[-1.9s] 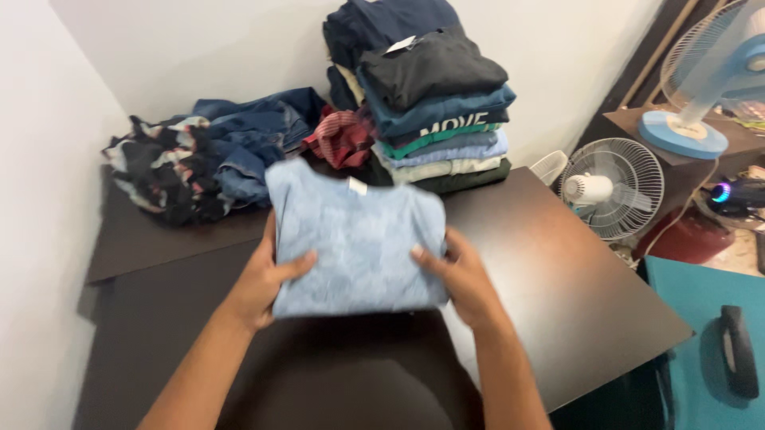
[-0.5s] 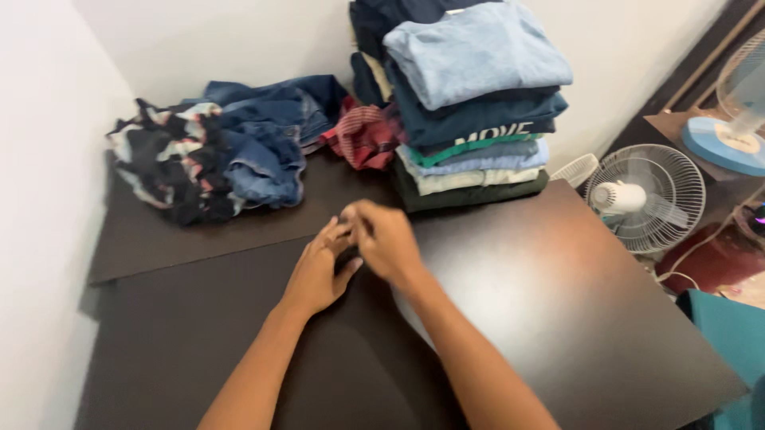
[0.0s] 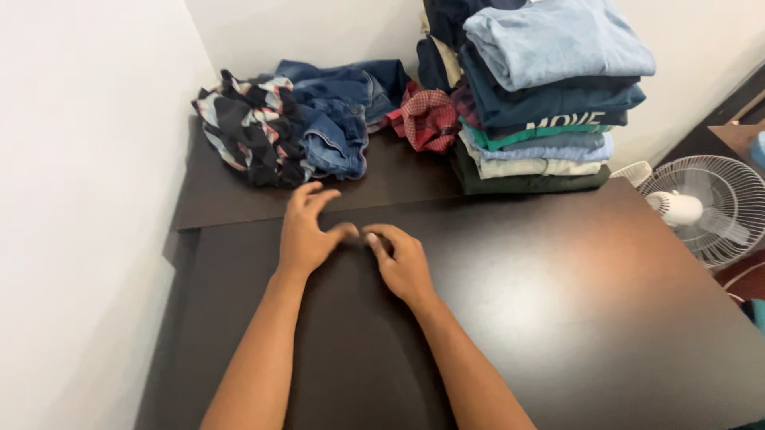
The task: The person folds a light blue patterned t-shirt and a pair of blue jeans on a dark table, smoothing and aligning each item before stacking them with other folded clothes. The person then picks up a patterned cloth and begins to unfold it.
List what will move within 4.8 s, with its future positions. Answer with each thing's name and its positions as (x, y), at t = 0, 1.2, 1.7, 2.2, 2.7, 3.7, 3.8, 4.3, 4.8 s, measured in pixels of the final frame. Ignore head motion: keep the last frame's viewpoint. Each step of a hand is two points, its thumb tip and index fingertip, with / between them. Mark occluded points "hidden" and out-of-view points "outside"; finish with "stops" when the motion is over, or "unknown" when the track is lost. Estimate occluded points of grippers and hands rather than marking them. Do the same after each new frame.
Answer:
blue jeans: (335, 113) (337, 135) (379, 183) (435, 266) (461, 266) (511, 266) (512, 268) (507, 304) (490, 331)
black and white patterned cloth: (251, 129) (251, 129) (292, 184) (329, 201) (258, 189) (305, 134) stops
red checkered cloth: (426, 118) (426, 118) (426, 118) (426, 118) (426, 118) (437, 128) (415, 112) (416, 138) (416, 138)
left hand: (353, 229)/(330, 192) (330, 209)/(335, 206) (370, 285)/(374, 243) (268, 222)/(263, 198) (225, 206)/(194, 197) (424, 173)/(424, 150) (414, 143)/(398, 108) (442, 251)/(428, 241) outside/(552, 429)
right hand: (370, 237)/(366, 232) (401, 207)/(401, 199) (410, 247)/(411, 213) (527, 358)/(512, 348) unknown

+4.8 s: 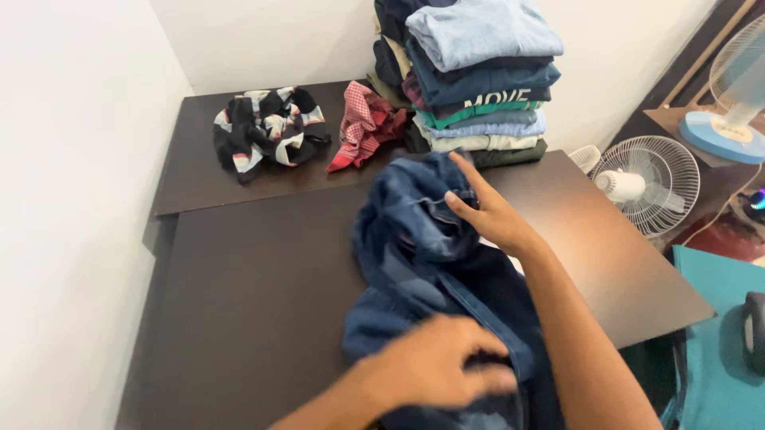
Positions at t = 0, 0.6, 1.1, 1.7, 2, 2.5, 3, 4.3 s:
blue jeans: (442, 287) (431, 292) (435, 255) (389, 249) (374, 259) (377, 255) (352, 236) (372, 224)
left hand: (498, 382)/(482, 346) (395, 209)/(378, 180) (330, 191)/(321, 202) (241, 249)/(231, 207) (217, 268)/(201, 222) (303, 275)/(299, 263) (337, 316)/(330, 273) (293, 234)/(296, 225)
right hand: (455, 202)/(458, 171) (485, 361)/(491, 307) (493, 183)/(497, 150) (529, 293)/(531, 244) (539, 252)/(549, 239) (576, 274)/(616, 225) (620, 207)/(618, 182) (688, 228)/(707, 178)

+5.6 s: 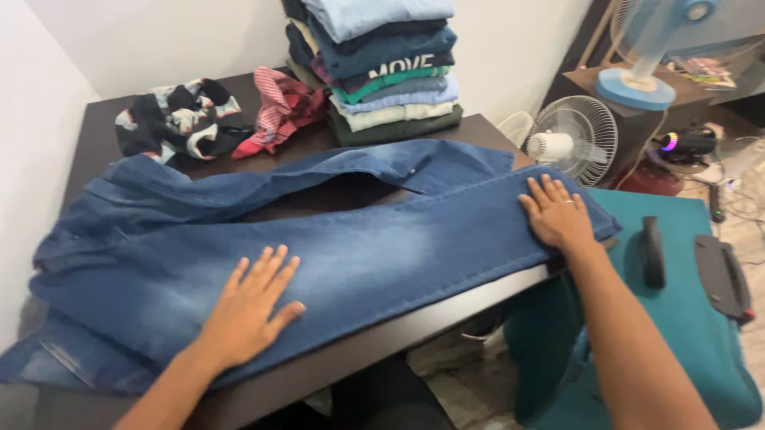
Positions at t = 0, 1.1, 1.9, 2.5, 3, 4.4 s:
blue jeans: (323, 251) (298, 241) (304, 261) (293, 265) (274, 249) (284, 244)
left hand: (300, 309)/(293, 259) (91, 136)/(81, 148) (41, 276)/(30, 273) (120, 263)/(98, 245) (196, 247)/(191, 225) (232, 201)/(224, 200)
right hand: (522, 201)/(532, 179) (508, 107)/(506, 103) (577, 151)/(583, 146) (583, 184)/(595, 186) (532, 165)/(544, 169) (517, 167)/(533, 150)

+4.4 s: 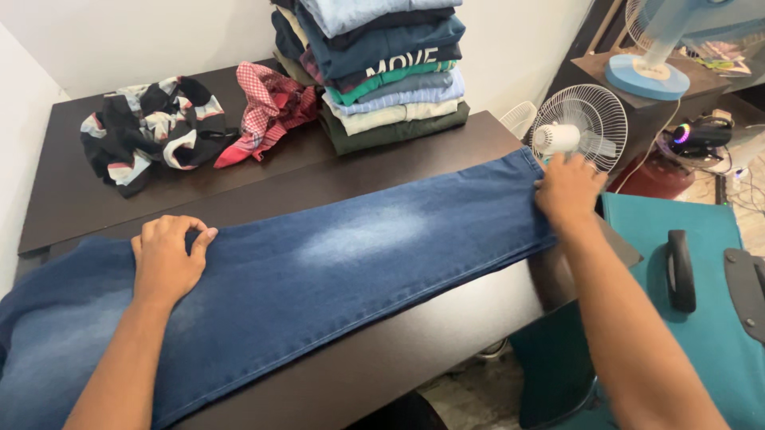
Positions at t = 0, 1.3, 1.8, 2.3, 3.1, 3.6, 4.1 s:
blue jeans: (275, 281) (326, 260) (337, 256) (343, 255) (337, 257) (331, 245) (315, 241)
left hand: (213, 234)/(203, 232) (89, 280)/(82, 258) (46, 263)/(69, 258) (26, 256)/(12, 265) (22, 268)/(10, 269) (39, 274)/outside (76, 340)/(57, 294)
right hand: (532, 181)/(550, 161) (472, 172)/(482, 142) (221, 201)/(242, 178) (237, 185)/(250, 171) (404, 189)/(418, 172) (398, 177)/(407, 159) (277, 327)/(241, 268)

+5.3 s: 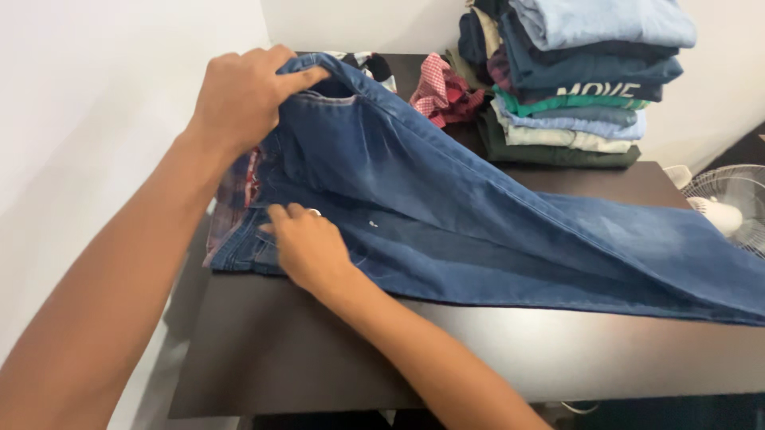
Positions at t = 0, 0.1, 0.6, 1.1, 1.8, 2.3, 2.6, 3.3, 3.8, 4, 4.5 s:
blue jeans: (466, 227) (471, 228) (472, 228) (477, 238) (483, 246) (467, 254) (457, 247) (453, 254) (406, 260) (392, 262) (354, 265)
left hand: (280, 83)/(320, 73) (273, 88)/(302, 81) (263, 102)/(275, 106) (225, 276)/(249, 244) (352, 252)/(342, 200) (370, 197)/(351, 188) (390, 175)/(377, 166) (379, 227)/(384, 191) (312, 239)/(323, 202) (297, 241)/(310, 205) (273, 231)/(287, 200)
right hand: (258, 232)/(269, 219) (236, 240)/(250, 210) (230, 239)/(238, 219) (250, 321)/(243, 309) (418, 200)/(427, 176) (477, 200)/(480, 170) (408, 248)/(408, 204) (449, 234)/(448, 204) (581, 255)/(597, 223) (658, 263)/(684, 242) (682, 266)/(731, 280)

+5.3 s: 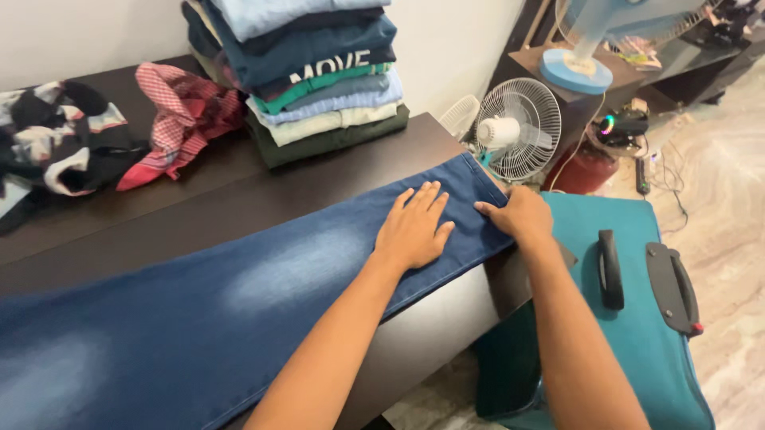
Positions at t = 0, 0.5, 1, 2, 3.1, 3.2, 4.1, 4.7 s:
blue jeans: (155, 346) (159, 336) (162, 336) (163, 348) (120, 370) (113, 372) (107, 359) (119, 355)
left hand: (449, 228)/(442, 194) (388, 174)/(367, 158) (395, 199)/(408, 184) (422, 276)/(385, 218) (242, 235)/(273, 224) (247, 252)/(241, 221) (256, 276)/(250, 235) (272, 264)/(258, 228)
right hand: (477, 209)/(503, 201) (420, 257)/(420, 237) (428, 204)/(432, 194) (419, 238)/(435, 206) (310, 328)/(289, 304) (308, 339)/(281, 316) (325, 335)/(297, 314) (326, 329)/(300, 312)

